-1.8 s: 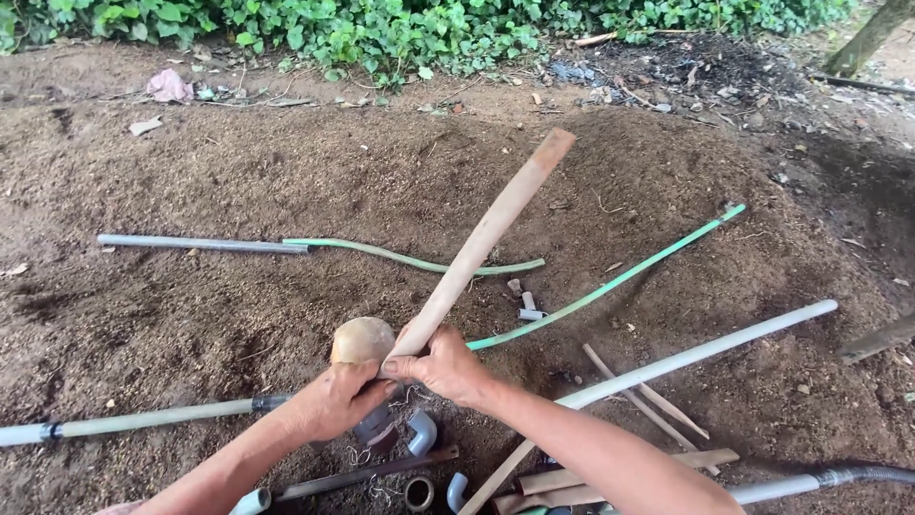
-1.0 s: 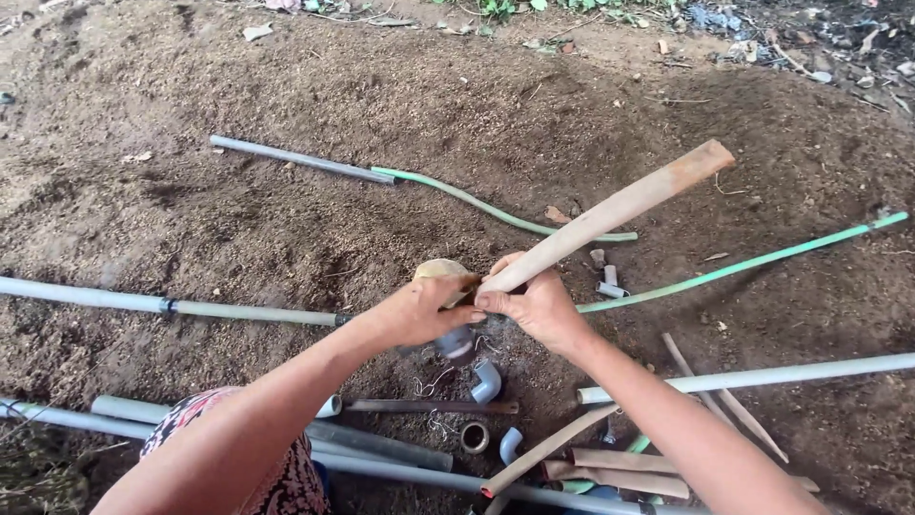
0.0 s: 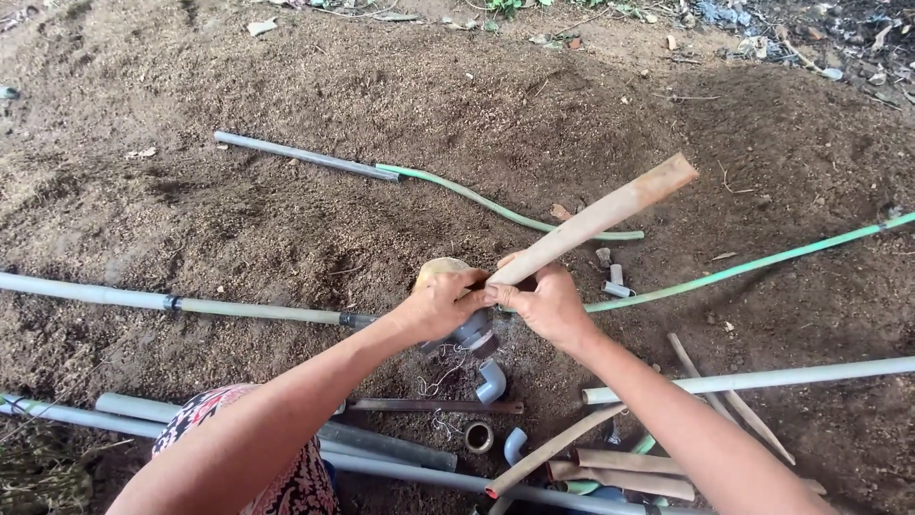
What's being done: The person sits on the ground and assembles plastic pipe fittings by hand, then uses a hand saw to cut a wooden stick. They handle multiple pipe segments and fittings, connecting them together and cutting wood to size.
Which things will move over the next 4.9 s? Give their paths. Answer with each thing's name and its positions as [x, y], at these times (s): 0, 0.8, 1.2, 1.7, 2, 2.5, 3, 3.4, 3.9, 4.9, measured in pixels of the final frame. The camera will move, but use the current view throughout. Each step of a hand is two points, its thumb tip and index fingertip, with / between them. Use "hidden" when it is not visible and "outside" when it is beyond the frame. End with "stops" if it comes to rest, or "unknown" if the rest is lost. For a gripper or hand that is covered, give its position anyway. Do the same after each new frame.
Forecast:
short tan flattened tube with a rust-stained end: [583, 229] [550, 248] [535, 263] [516, 273] [507, 282] [496, 284] [490, 283] [489, 293] [481, 281] [442, 283]
large grey elbow fitting with a threaded end: [475, 333] [476, 336] [468, 343] [474, 336] [472, 341] [471, 343] [467, 334] [474, 337] [465, 333] [442, 336]
left hand: [492, 297]/[492, 281] [491, 297]/[492, 275] [490, 303]/[483, 298] [495, 303]/[495, 279] [495, 300]/[485, 293] [497, 316]/[490, 294] [482, 308]/[483, 281] [488, 311]/[488, 291] [481, 303]/[486, 268] [471, 310]/[485, 273]
right hand: [485, 289]/[499, 269] [478, 294]/[493, 272] [471, 297]/[488, 280] [478, 290]/[492, 269] [475, 298]/[487, 288] [475, 309]/[486, 281] [475, 302]/[488, 280] [489, 305]/[494, 284] [506, 308]/[499, 261] [526, 320]/[505, 289]

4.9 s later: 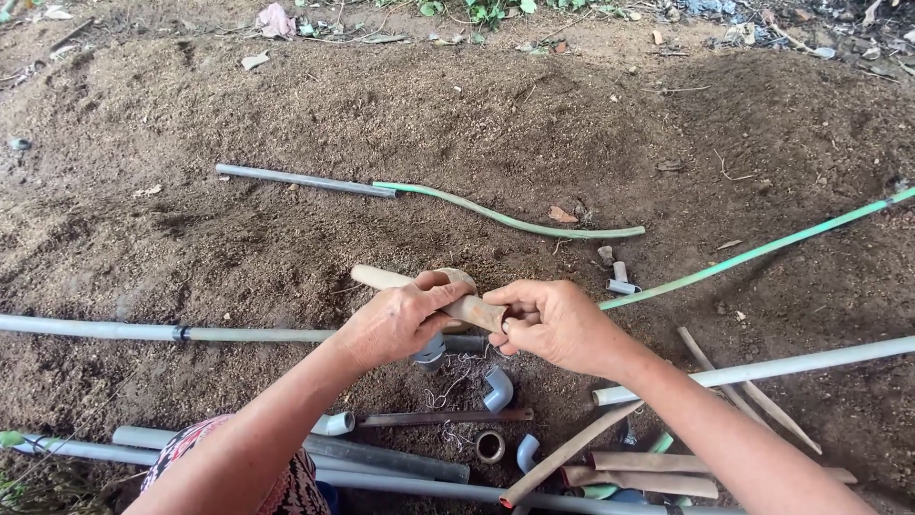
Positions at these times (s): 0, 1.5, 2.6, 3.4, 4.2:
short tan flattened tube with a rust-stained end: [429, 296] [450, 337] [431, 379] stops
large grey elbow fitting with a threaded end: [429, 349] [354, 325] [302, 335] [342, 335] [365, 338]
left hand: [455, 321]/[468, 284] [394, 305]/[388, 279] [363, 330]/[367, 295] [369, 334]/[371, 321] [388, 315]/[389, 298]
right hand: [507, 328]/[486, 298] [501, 359]/[500, 347] [466, 453]/[467, 449] [450, 425]/[459, 433] [502, 429]/[491, 407]

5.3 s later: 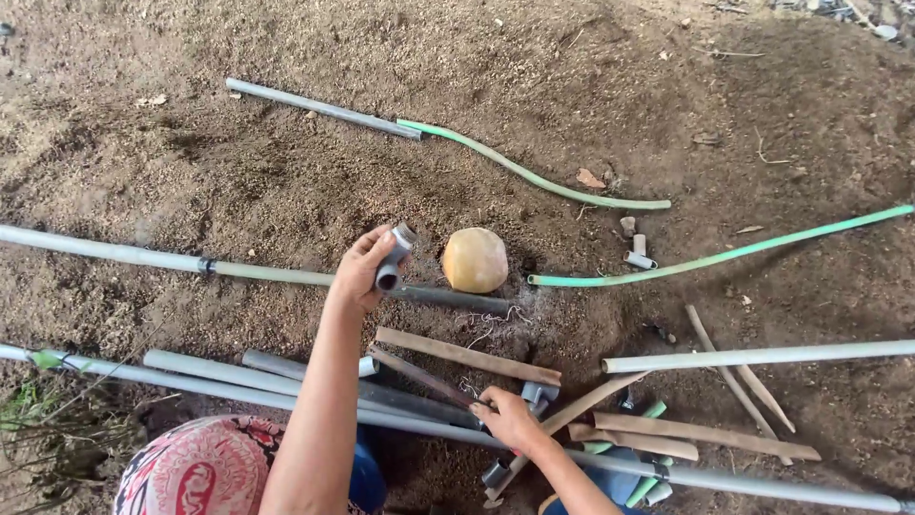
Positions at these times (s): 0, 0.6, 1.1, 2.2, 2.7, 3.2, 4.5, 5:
large grey elbow fitting with a threaded end: [393, 256] [397, 314] [353, 338] [346, 328] stops
metal hand saw blade: [429, 381] [501, 277] [579, 280] [601, 279] [564, 291] [562, 294] [566, 252] [560, 238]
long bright green hose: [729, 255] [729, 255] [729, 255] [571, 211] [532, 215] [544, 205] [675, 263] [664, 267]
left hand: [390, 236]/[392, 228] [404, 337]/[400, 315] [364, 304]/[349, 297] [327, 223]/[329, 214] [321, 261]/[315, 252] [352, 254]/[330, 256] [440, 278]/[426, 270] [468, 262]/[468, 252]
right hand: [474, 407]/[478, 413] [494, 339]/[494, 345] [551, 327]/[548, 333] [545, 328]/[553, 331] [527, 337]/[536, 343] [529, 343]/[539, 347] [518, 312]/[531, 314] [510, 303]/[523, 302]

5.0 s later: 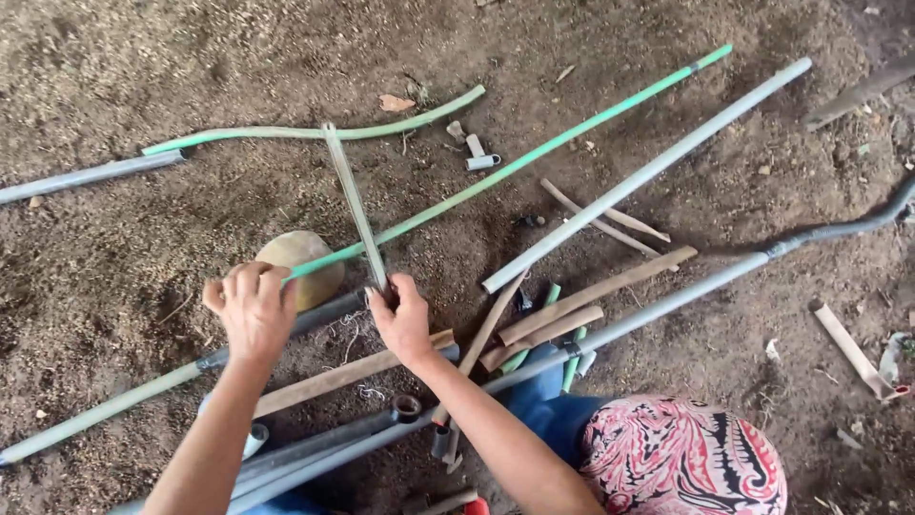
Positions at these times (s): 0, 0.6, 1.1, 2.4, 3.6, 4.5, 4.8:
short tan flattened tube with a rust-stained end: [355, 372] [355, 372] [332, 381] [348, 380] [321, 393] [351, 388] [357, 367]
metal hand saw blade: [357, 215] [401, 179] [510, 161] [440, 257] [450, 266] [425, 289] [425, 289]
long bright green hose: [493, 179] [470, 192] stops
left hand: [295, 278]/[284, 270] [436, 393]/[426, 383] [450, 350]/[448, 339] [329, 410]/[321, 386] [308, 400]/[302, 387] [246, 390]/[242, 385] [199, 417]/[184, 408]
right hand: [365, 294]/[380, 285] [389, 271]/[400, 263] [462, 235]/[470, 236] [428, 302]/[447, 303] [451, 306]/[459, 297] [365, 384]/[358, 359] [365, 366]/[361, 342]

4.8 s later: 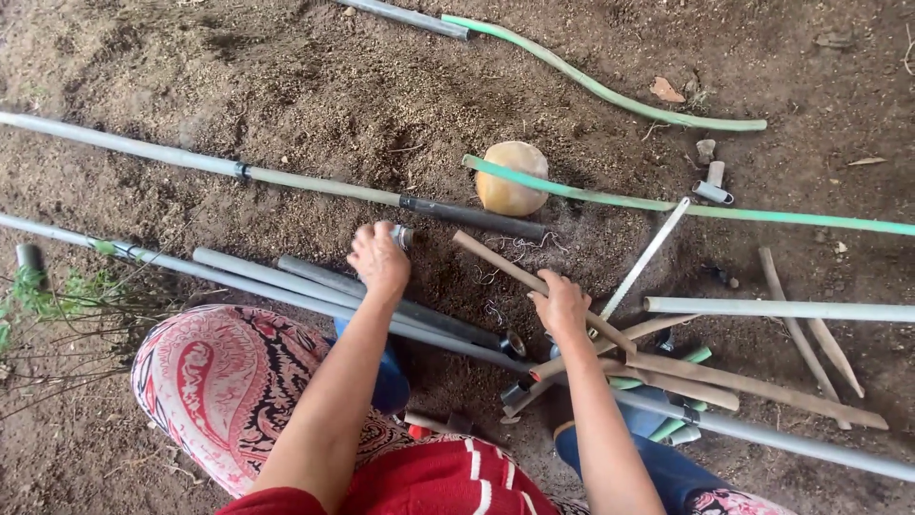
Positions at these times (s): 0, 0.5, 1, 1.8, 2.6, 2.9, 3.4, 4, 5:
short tan flattened tube with a rust-stained end: [543, 289] [559, 286] [573, 311] stops
large grey elbow fitting with a threaded end: [397, 237] [398, 239] [488, 264] [521, 304] [521, 312] stops
metal hand saw blade: [645, 259] [645, 259] [645, 259] [645, 259] [681, 274] [688, 272] [732, 266] [814, 357] hidden
long tan flattened tube: [755, 388] [755, 388] [755, 388] [755, 388] [755, 388] [755, 388] [755, 388] [758, 364] [863, 362]
small pale grey elbow fitting: [388, 283] [388, 283] [388, 283] [402, 277] [409, 270] [412, 267] [409, 273] [433, 264] [430, 302]
left hand: [394, 245]/[390, 232] [395, 253]/[386, 228] [489, 283]/[476, 254] [403, 267]/[396, 267] [435, 272]/[416, 256] [444, 271]/[429, 255] [446, 263]/[431, 257] [445, 258]/[428, 248] [472, 246]/[462, 240]
right hand: [532, 295]/[538, 275] [550, 286]/[555, 269] [508, 274]/[537, 252] [520, 283]/[537, 281] [616, 297]/[627, 308] [617, 300]/[638, 304] [654, 288]/[658, 286] [745, 348]/[743, 355] [796, 342]/[801, 345]

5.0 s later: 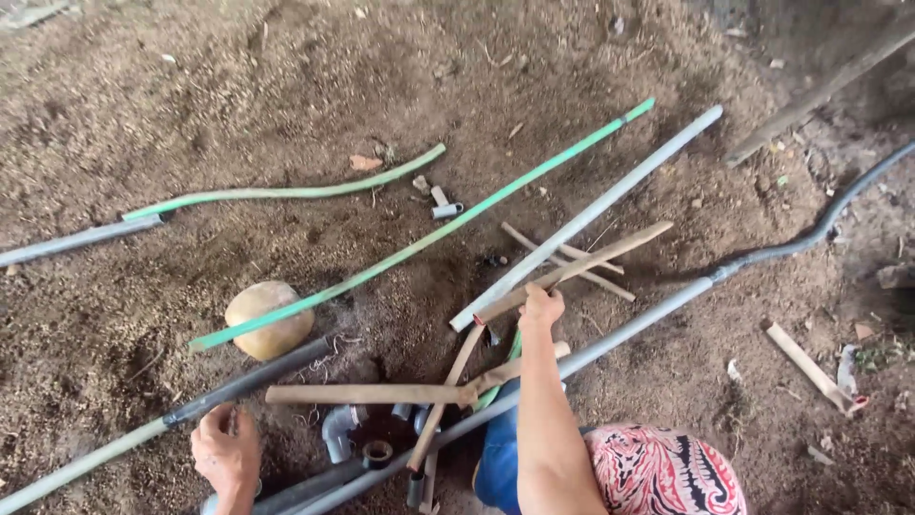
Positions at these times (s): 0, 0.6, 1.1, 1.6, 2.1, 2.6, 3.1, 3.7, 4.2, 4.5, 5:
metal hand saw blade: hidden [208, 206] [162, 349] outside outside hidden outside outside [28, 322] outside outside
long tan flattened tube: [575, 267] [284, 131] [258, 159] outside outside outside outside outside [324, 74] [338, 73] [295, 181]
left hand: [243, 413]/[229, 415] [337, 335]/[287, 283] [210, 337]/[168, 300] [229, 297]/[245, 295] [249, 311]/[262, 296] [249, 329]/[259, 299] [260, 324]/[257, 290] [268, 310]/[265, 297] [268, 320]/[268, 295] [272, 310]/[271, 305] [262, 329]/[258, 296]
right hand: [533, 286]/[538, 285] [282, 237]/[304, 223] [259, 249]/[280, 248] [189, 274]/[233, 286] [212, 289]/[250, 289] [168, 301]/[215, 290] [215, 309]/[240, 290] [205, 314]/[236, 296] [245, 306]/[260, 279] [238, 307]/[250, 302] [247, 293]/[270, 282]

